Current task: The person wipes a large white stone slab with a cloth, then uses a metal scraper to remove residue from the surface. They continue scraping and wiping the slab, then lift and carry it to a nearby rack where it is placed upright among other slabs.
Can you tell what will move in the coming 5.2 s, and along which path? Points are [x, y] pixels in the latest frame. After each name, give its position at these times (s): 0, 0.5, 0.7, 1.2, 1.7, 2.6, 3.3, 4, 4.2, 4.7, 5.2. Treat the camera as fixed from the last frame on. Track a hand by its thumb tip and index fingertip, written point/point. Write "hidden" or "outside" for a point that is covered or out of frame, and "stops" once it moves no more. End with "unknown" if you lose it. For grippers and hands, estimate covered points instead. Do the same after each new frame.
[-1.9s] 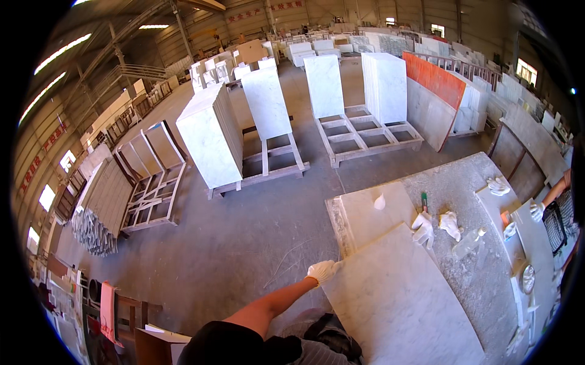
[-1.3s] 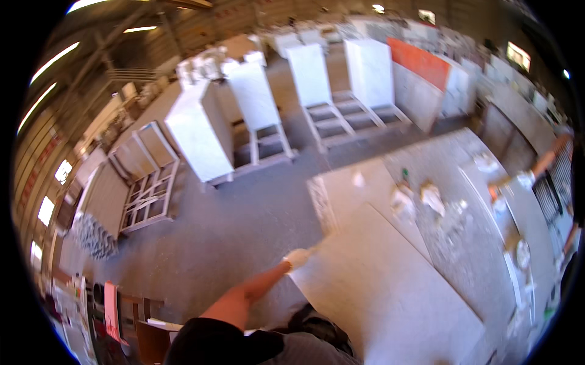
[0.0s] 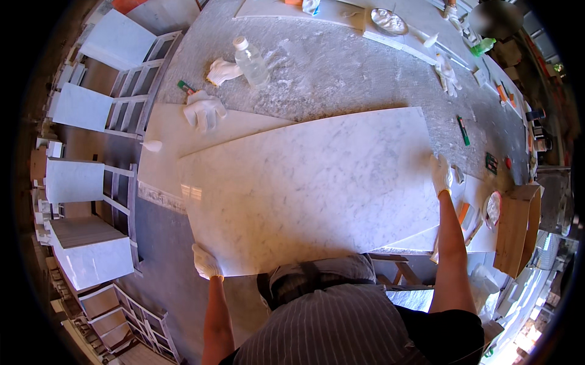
large white marble slab: [309, 190] [308, 193] [299, 187] [298, 189] [309, 180] [272, 209] [190, 263] [137, 267] [122, 257] [103, 213] [105, 164]
left hand: [193, 244]/[201, 246] [197, 244]/[206, 248] [195, 245]/[205, 250] [190, 205]/[202, 208] [201, 211]/[201, 210] [186, 274]/[197, 268] [176, 317]/[188, 308] [199, 360]/[197, 353] [193, 358]/[191, 352] [126, 309]/[128, 302] [87, 241]/[92, 235]
right hand: [432, 158]/[439, 155] [437, 139]/[430, 135] [435, 135]/[432, 129] [436, 134]/[433, 126] [433, 128]/[431, 126] [386, 106]/[394, 103] [214, 163]/[238, 158] [83, 198]/[94, 194] [75, 181]/[89, 181] [85, 131]/[98, 137] [136, 80]/[148, 79]

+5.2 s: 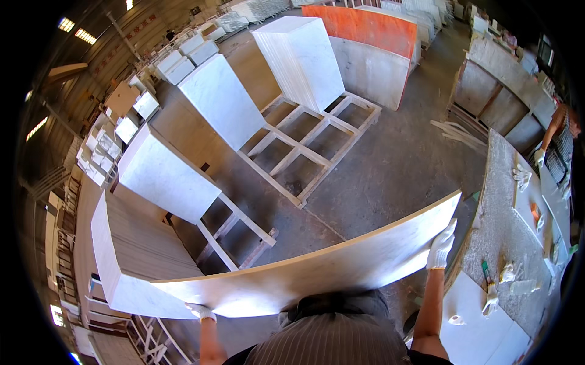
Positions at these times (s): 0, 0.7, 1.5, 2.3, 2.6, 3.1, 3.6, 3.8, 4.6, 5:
large white marble slab: [320, 276] [341, 168] [363, 97] [344, 79] [339, 83] [332, 89] [336, 89] [336, 93] [336, 90] [325, 76]
left hand: [181, 304]/[188, 294] [211, 200]/[220, 199] [245, 146]/[262, 145] [250, 114]/[257, 117] [246, 106]/[253, 108] [258, 66]/[258, 71] [285, 48]/[282, 53] [290, 46]/[286, 50] [302, 39]/[297, 45] [310, 34]/[303, 39]
right hand: [449, 221]/[444, 219] [464, 134]/[457, 137] [431, 73]/[430, 78] [403, 62]/[399, 65] [394, 74]/[389, 77] [369, 104]/[365, 106] [359, 116]/[356, 116] [354, 123]/[352, 124] [358, 123]/[351, 126] [353, 115]/[349, 119]

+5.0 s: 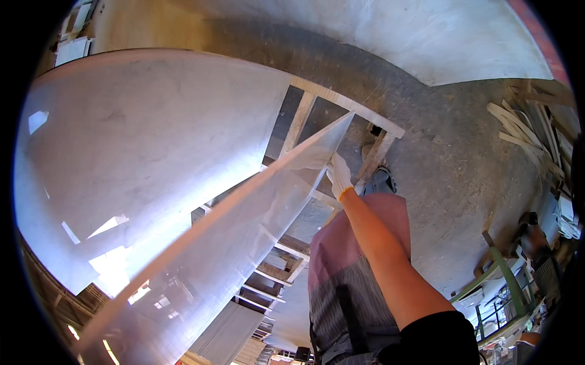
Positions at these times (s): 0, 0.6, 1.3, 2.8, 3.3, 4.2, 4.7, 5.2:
large white marble slab: [224, 251] [190, 256] outside [354, 290] [301, 262] [263, 239] [210, 238] [125, 155]
left hand: outside/[131, 357] outside/[134, 358] outside [297, 333]/[312, 326] [259, 322]/[276, 315] [234, 303]/[249, 299] [179, 294]/[192, 286] [242, 293]/[251, 279]
right hand: [335, 153]/[326, 154] [379, 179]/[368, 181] [524, 170]/[419, 184] [459, 202]/[455, 209] [400, 135]/[403, 158] [307, 93]/[329, 121] [179, 83]/[224, 101] [203, 100]/[205, 125]

